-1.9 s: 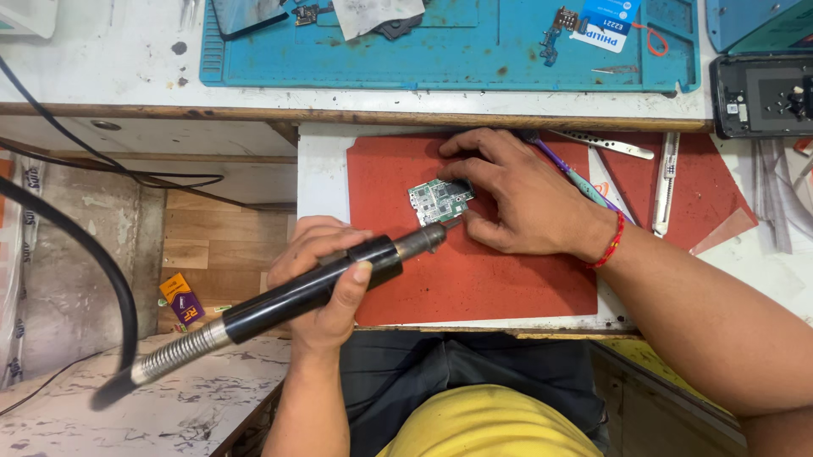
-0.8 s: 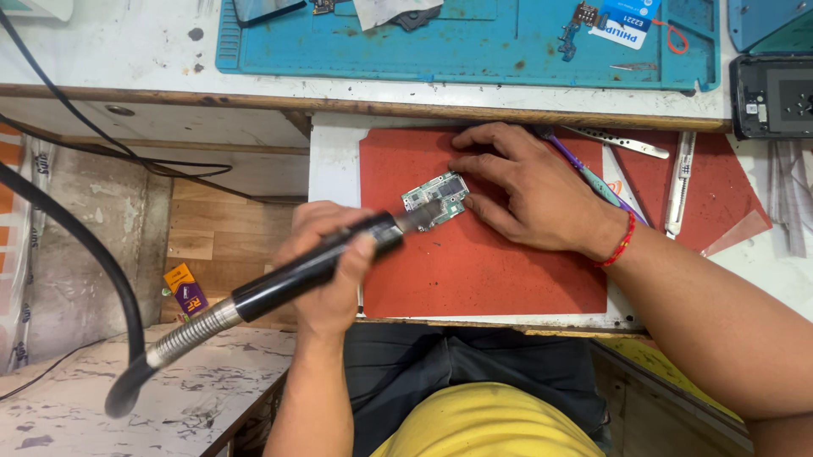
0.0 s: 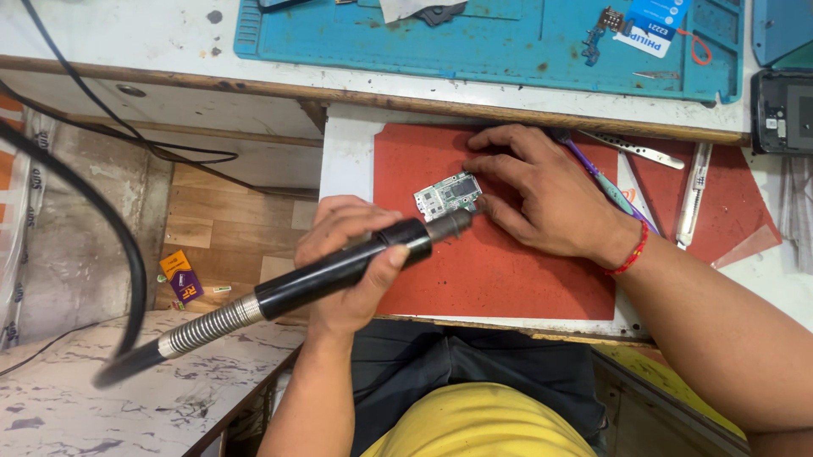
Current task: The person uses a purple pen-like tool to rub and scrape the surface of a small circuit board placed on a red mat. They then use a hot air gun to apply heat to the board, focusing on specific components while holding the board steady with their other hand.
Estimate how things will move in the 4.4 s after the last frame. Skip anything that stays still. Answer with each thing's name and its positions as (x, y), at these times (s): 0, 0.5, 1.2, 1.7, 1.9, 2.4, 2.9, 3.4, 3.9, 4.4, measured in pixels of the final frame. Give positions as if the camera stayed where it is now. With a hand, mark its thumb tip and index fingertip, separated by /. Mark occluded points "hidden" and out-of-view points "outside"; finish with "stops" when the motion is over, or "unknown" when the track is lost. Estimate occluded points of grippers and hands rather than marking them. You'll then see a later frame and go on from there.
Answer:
black hot air gun: (318, 281) (313, 272) (321, 274) (305, 274) (304, 281) (309, 275) (298, 266) (307, 292) stops
small green circuit board: (448, 198) (447, 198) (449, 198) (459, 195) (464, 194) (469, 200) (467, 199) (466, 198) (464, 194) (456, 192)
left hand: (393, 236)/(380, 213) (391, 231)/(379, 209) (400, 234)/(384, 213) (378, 229)/(370, 214) (375, 228)/(364, 214) (387, 227)/(373, 210) (374, 231)/(369, 215) (389, 257)/(376, 230) (375, 256)/(367, 232) (379, 252)/(370, 230)
right hand: (485, 203)/(466, 161) (486, 203)/(465, 163) (488, 205)/(467, 165) (486, 225)/(468, 166) (491, 218)/(476, 169) (507, 215)/(477, 173) (504, 215)/(475, 173) (506, 215)/(477, 173) (500, 213)/(475, 163) (495, 198)/(474, 163)

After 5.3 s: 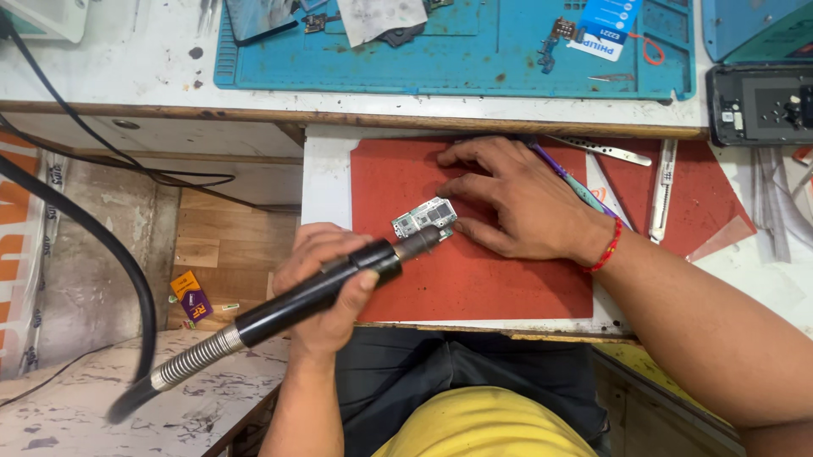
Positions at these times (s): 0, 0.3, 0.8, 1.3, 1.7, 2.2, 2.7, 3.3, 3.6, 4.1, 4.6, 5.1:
black hot air gun: (296, 306) (289, 300) (281, 298) (269, 305) (288, 311) (281, 310) (270, 306) (276, 307) (282, 308) (290, 305) (282, 304) (291, 311)
small green circuit board: (424, 220) (426, 226) (426, 228) (426, 224) (431, 213) (437, 210) (439, 213) (432, 211) (431, 209) (428, 216) (423, 213) (421, 215)
left hand: (370, 266)/(354, 239) (361, 257)/(346, 233) (359, 254)/(346, 234) (341, 257)/(333, 238) (354, 267)/(347, 245) (349, 265)/(342, 246) (343, 262)/(337, 242) (354, 269)/(344, 243) (352, 267)/(344, 245) (361, 268)/(352, 245) (357, 262)/(342, 235) (363, 269)/(348, 244)
right hand: (460, 229)/(446, 194) (461, 228)/(444, 192) (462, 228)/(446, 195) (464, 225)/(450, 193) (456, 246)/(438, 184) (467, 229)/(445, 185) (470, 228)/(447, 187) (471, 225)/(441, 185) (469, 210)/(444, 174) (466, 216)/(445, 185) (460, 215)/(436, 181) (458, 216)/(436, 184)

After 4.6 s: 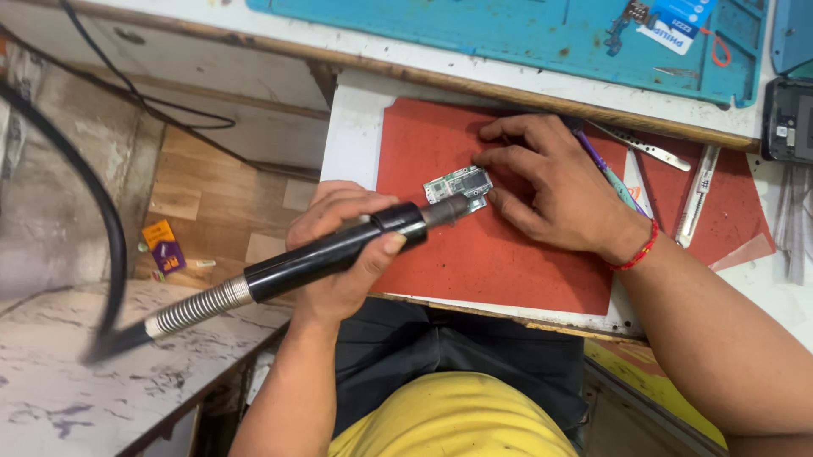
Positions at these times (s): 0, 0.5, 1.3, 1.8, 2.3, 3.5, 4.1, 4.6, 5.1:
black hot air gun: (309, 263) (318, 271) (323, 260) (325, 261) (319, 263) (321, 265) (322, 265) (325, 266) (315, 261)
left hand: (396, 228)/(379, 197) (402, 237)/(385, 208) (417, 232)/(394, 203) (418, 236)/(396, 204) (412, 236)/(395, 211) (411, 234)/(395, 210) (414, 239)/(397, 211) (416, 239)/(397, 210) (407, 227)/(387, 203)

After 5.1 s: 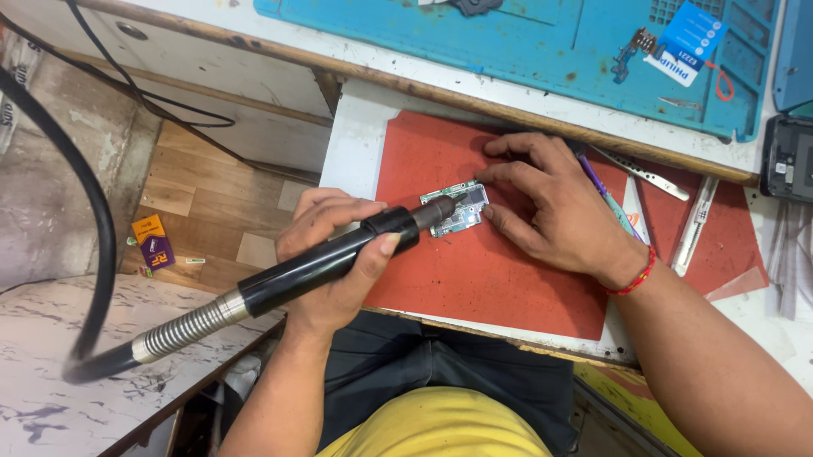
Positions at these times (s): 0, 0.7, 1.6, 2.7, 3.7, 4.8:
black hot air gun: (305, 273) (287, 270) (312, 285) (302, 275) (315, 279) (294, 273)
left hand: (401, 242)/(382, 216) (374, 226)/(358, 206) (409, 259)/(391, 225) (405, 255)/(390, 219) (409, 251)/(393, 221) (395, 246)/(377, 215)
right hand: (491, 215)/(481, 175) (484, 225)/(479, 175) (505, 227)/(490, 186) (499, 222)/(488, 183) (497, 222)/(488, 184) (505, 219)/(487, 182)

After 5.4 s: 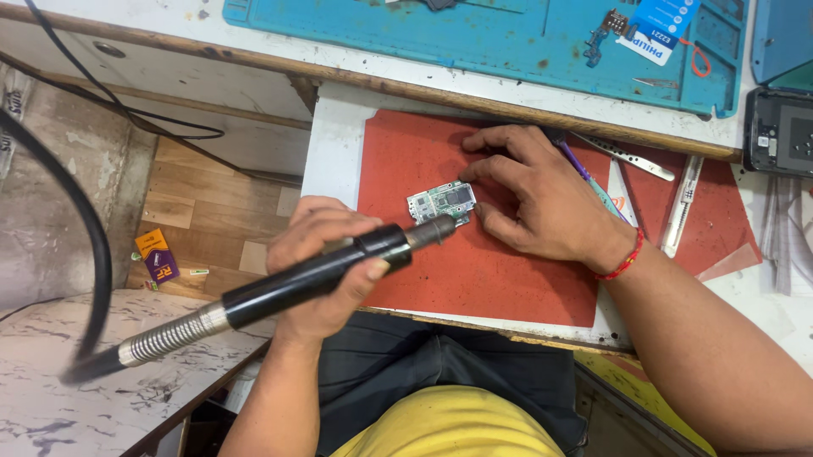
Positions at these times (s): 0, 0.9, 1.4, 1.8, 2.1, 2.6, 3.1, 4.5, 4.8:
black hot air gun: (291, 286) (288, 269) (280, 273) (283, 270) (271, 268) (271, 269) (276, 279) (267, 279) (266, 281)
small green circuit board: (441, 204) (441, 209) (443, 202) (452, 204) (457, 205) (459, 204) (453, 207) stops
left hand: (381, 250)/(362, 220) (387, 245)/(369, 210) (379, 239)/(360, 208) (370, 234)/(358, 214) (362, 237)/(351, 217) (366, 242)/(357, 220) (366, 246)/(354, 222) (359, 242)/(349, 221) (363, 248)/(355, 226)
right hand: (486, 212)/(467, 176) (484, 212)/(466, 175) (482, 210)/(469, 171) (471, 229)/(460, 180) (479, 228)/(459, 178) stops

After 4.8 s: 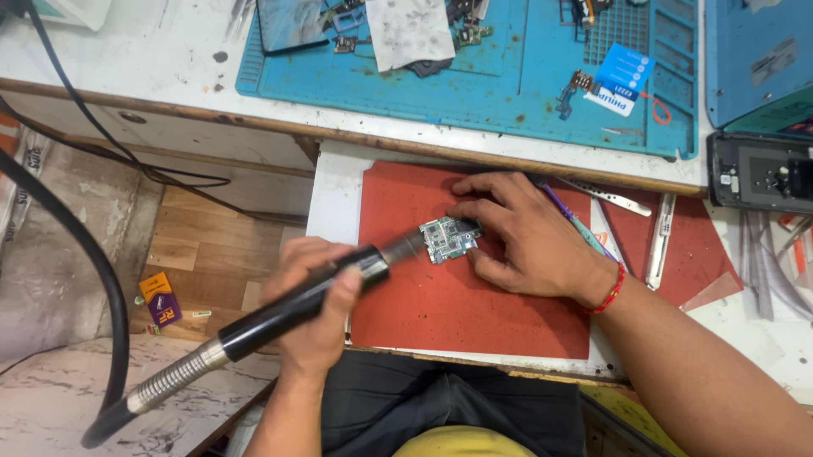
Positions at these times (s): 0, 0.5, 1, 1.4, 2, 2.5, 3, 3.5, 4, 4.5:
black hot air gun: (280, 315) (277, 311) (276, 312) (284, 317) (299, 317) (295, 320) (302, 322) (300, 320) (301, 317) (290, 309)
left hand: (369, 282)/(361, 261) (360, 271)/(352, 253) (363, 275)/(353, 254) (364, 277)/(353, 256) (379, 287)/(365, 260) (379, 289)/(360, 257) (386, 286)/(368, 256) (381, 280)/(360, 250) (385, 279)/(364, 249) (372, 268)/(351, 241)
right hand: (480, 256)/(454, 210) (481, 252)/(453, 208) (482, 252)/(456, 206) (482, 252)/(454, 205) (479, 256)/(454, 207) (482, 237)/(456, 198) (474, 242)/(454, 205) stops

